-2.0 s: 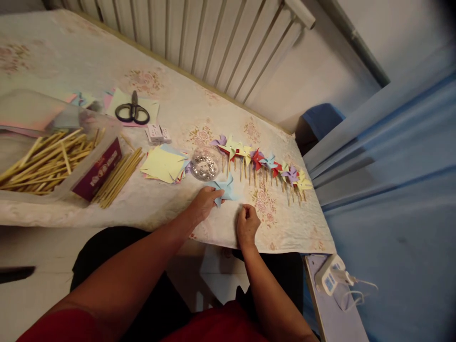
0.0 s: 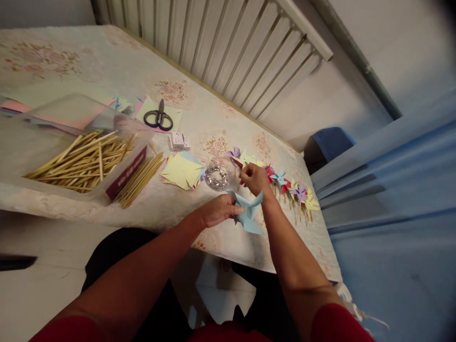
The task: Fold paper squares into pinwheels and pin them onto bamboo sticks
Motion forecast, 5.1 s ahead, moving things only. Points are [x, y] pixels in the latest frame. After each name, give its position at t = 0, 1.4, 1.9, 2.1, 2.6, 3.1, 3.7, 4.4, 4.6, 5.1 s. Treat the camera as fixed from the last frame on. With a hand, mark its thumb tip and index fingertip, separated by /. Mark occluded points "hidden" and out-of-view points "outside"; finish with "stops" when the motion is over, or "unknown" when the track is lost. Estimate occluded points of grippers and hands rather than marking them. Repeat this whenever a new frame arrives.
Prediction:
light blue paper pinwheel: [248, 211] [246, 209] [246, 209] [246, 209] [246, 209] [245, 208] [243, 206] [241, 200] stops
left hand: [245, 211]/[246, 211] [247, 210]/[242, 211] [247, 210]/[243, 210] [247, 210]/[243, 210] [247, 210]/[244, 210] [247, 210]/[242, 210] [245, 208]/[240, 208] [243, 202]/[239, 205] stops
right hand: [242, 176]/[239, 177] [252, 221]/[247, 221] [252, 221]/[248, 222] [251, 220]/[248, 222] [251, 220]/[245, 218] [251, 221]/[247, 219] [253, 223]/[248, 224] [254, 223]/[250, 225] [258, 221]/[257, 226] [262, 207]/[259, 209]

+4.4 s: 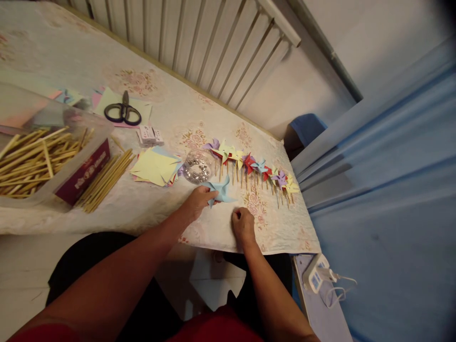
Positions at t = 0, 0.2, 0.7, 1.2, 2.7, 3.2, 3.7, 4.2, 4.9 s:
small metal pin: hidden hidden [238, 196] [221, 195] hidden hidden hidden hidden hidden
right hand: [237, 213]/[234, 215] [240, 210]/[240, 215] [240, 196]/[238, 197] [224, 196]/[222, 200] [223, 197]/[221, 202] [223, 197]/[221, 202] [220, 197]/[220, 201] [221, 198]/[219, 202] [220, 198]/[223, 202]

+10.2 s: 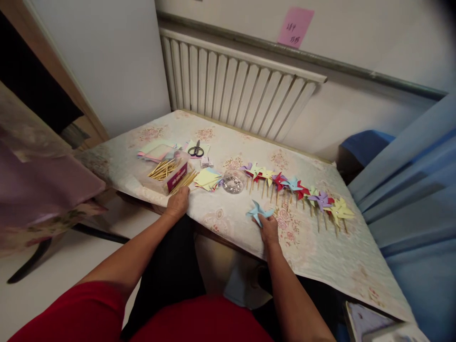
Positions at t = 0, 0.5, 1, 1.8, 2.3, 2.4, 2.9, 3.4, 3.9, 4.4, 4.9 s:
bamboo stick: hidden [217, 200] [220, 205] [225, 215] [221, 225] [222, 226] [221, 229] [218, 232] [219, 233] stops
left hand: [186, 193]/[188, 193] [205, 201]/[205, 204] [221, 199]/[222, 203] [231, 198]/[233, 200] [232, 201]/[234, 196] [232, 202]/[233, 197] [232, 201]/[229, 202] [230, 201]/[228, 204] [232, 205]/[232, 200] [232, 204]/[234, 199] [235, 206]/[237, 201]

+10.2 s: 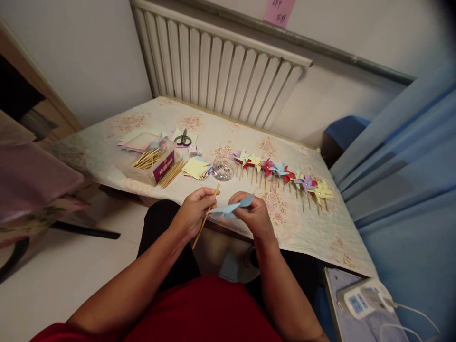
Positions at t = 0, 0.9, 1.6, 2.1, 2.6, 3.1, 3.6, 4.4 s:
light blue paper pinwheel: [232, 206] [216, 207] [216, 206] [221, 204] [219, 200] [224, 199] [232, 197] [227, 177]
bamboo stick: [205, 218] [221, 198] [221, 198] [217, 206] [212, 213] [208, 220] [213, 223] [220, 203]
left hand: [220, 197]/[218, 195] [222, 207]/[218, 202] [220, 205]/[217, 202] [217, 206]/[216, 204] [220, 207]/[216, 207] [221, 212]/[219, 212] [219, 223]/[217, 226] [226, 202]/[222, 206]
right hand: [230, 206]/[231, 206] [225, 208]/[221, 205] [228, 204]/[223, 206] [222, 202]/[226, 202] [221, 203]/[225, 200] [228, 200]/[228, 196] [234, 198]/[234, 193] [243, 207]/[241, 208]

